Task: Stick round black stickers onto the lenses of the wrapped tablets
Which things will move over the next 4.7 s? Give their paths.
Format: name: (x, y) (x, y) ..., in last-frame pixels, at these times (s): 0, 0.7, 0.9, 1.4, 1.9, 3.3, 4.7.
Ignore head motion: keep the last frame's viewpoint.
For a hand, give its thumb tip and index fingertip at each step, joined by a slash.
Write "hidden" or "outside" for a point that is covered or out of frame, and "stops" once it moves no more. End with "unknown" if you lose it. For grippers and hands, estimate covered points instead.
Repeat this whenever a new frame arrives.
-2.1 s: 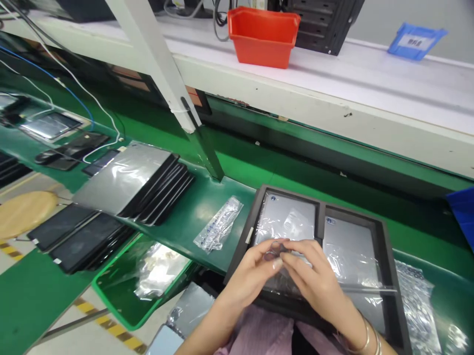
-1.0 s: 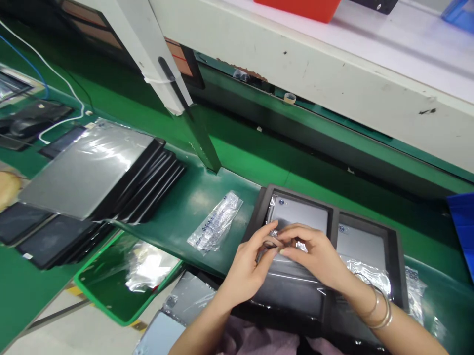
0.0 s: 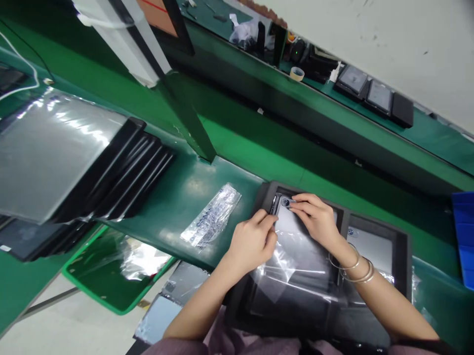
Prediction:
grey tablet in clear wrap: (295, 261) (295, 261) (295, 261) (295, 261) (295, 261) (295, 261) (303, 271)
clear backing film: (276, 271) (271, 256) (266, 252) (265, 252) (265, 249) (265, 246) hidden
left hand: (269, 228)/(279, 221) (277, 220)/(285, 208) (274, 218)/(285, 208) (275, 219)/(284, 208) (277, 218)/(284, 208) (290, 211)/(290, 194) (285, 251)/(266, 247)
right hand: (294, 209)/(287, 209) (294, 207)/(286, 209) (295, 208)/(287, 209) (307, 213)/(291, 203) (300, 218)/(290, 209) (312, 215)/(296, 201) (394, 237)/(382, 232)

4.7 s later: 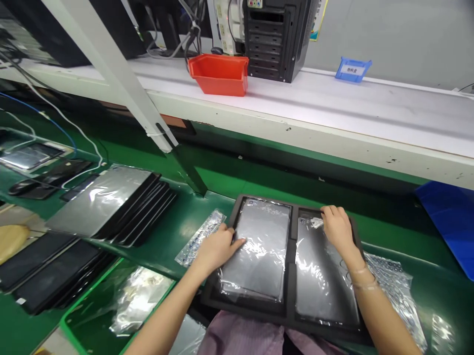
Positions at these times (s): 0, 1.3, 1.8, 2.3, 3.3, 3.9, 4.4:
grey tablet in clear wrap: (257, 249) (152, 268) (88, 211) (88, 208) (94, 203) stops
left hand: (244, 237)/(234, 241) (111, 265)/(131, 249) (28, 245)/(60, 244) (55, 231)/(56, 239) (246, 268)/(249, 251) (218, 258)/(221, 263) (230, 281)/(245, 261)
right hand: (324, 215)/(320, 216) (164, 265)/(181, 254) (95, 216)/(101, 210) (127, 208)/(130, 214) (263, 267)/(261, 270) (261, 211)/(261, 208) (261, 273)/(263, 290)

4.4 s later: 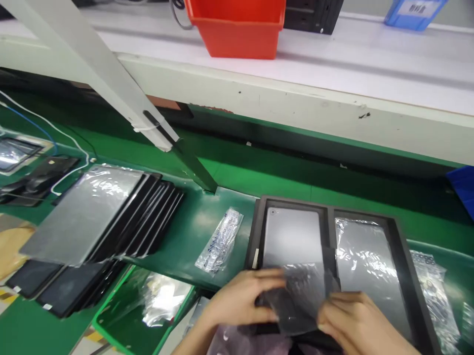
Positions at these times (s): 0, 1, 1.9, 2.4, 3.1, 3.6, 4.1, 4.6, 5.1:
sheet of round black stickers: (220, 241) (220, 241) (225, 238) (227, 235) (216, 233) (246, 275) (253, 279) (252, 281) (236, 260)
left hand: (277, 312)/(288, 282) (263, 292)/(268, 271) (218, 246)/(212, 243) (223, 221)/(221, 219) (208, 228)/(204, 221) (248, 261)/(247, 266) (252, 261)/(257, 263) (255, 262)/(257, 269) (230, 239)/(233, 238)
right hand: (323, 312)/(327, 333) (274, 206)/(275, 209) (270, 212)/(272, 216) (271, 212)/(274, 219) (281, 205)/(284, 217) (269, 279)/(261, 293) (262, 263)/(253, 258) (263, 261)/(253, 257) (282, 206)/(279, 209)

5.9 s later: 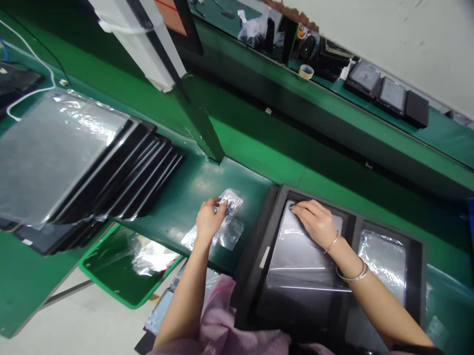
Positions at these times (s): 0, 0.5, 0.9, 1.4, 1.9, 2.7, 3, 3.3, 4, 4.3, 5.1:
sheet of round black stickers: (222, 219) (212, 222) stops
clear backing film: hidden (235, 234) (248, 246) (310, 270) (316, 293) (292, 278) (258, 267) (243, 286) (263, 263) stops
left hand: (226, 201)/(222, 200) (224, 202)/(226, 211) (217, 201)/(231, 217) (303, 263)/(301, 238) (307, 285)/(305, 296) (285, 265)/(292, 274) (254, 245)/(266, 244) (246, 246)/(260, 254) (285, 224)/(289, 213) stops
right hand: (297, 212)/(289, 212) (297, 216)/(289, 211) (295, 217)/(289, 218) (321, 261)/(314, 256) (316, 286)/(321, 276) (301, 266)/(292, 263) (316, 228)/(310, 231) (308, 213)/(305, 211) (302, 213)/(299, 210) (302, 213)/(295, 208) (303, 215)/(294, 211)

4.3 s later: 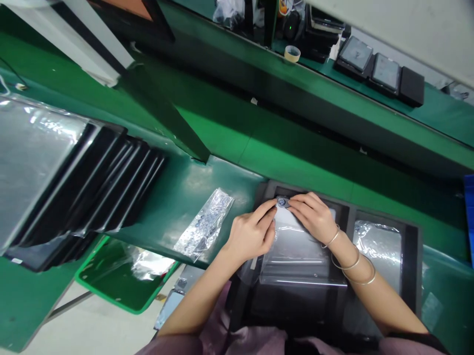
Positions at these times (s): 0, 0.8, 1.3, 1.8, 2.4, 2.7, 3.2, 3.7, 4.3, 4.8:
clear backing film: (252, 266) (251, 266) (252, 265) (251, 265) (250, 268) (248, 266) (255, 266) (177, 276) (183, 300) (107, 289)
left hand: (272, 223)/(278, 211) (275, 225)/(280, 211) (274, 224)/(280, 210) (273, 223)/(278, 210) (277, 220)/(276, 201) (276, 225)/(278, 203) (279, 231)/(284, 212) (145, 246)/(162, 268) (165, 296)/(162, 289) (104, 269)/(103, 265)
right hand: (292, 211)/(284, 206) (293, 212)/(284, 209) (293, 211)/(285, 208) (299, 214)/(285, 210) (296, 210)/(286, 205) (299, 214)/(284, 209) (300, 211)/(288, 207) (297, 232)/(289, 214) (233, 332)/(232, 310) unknown

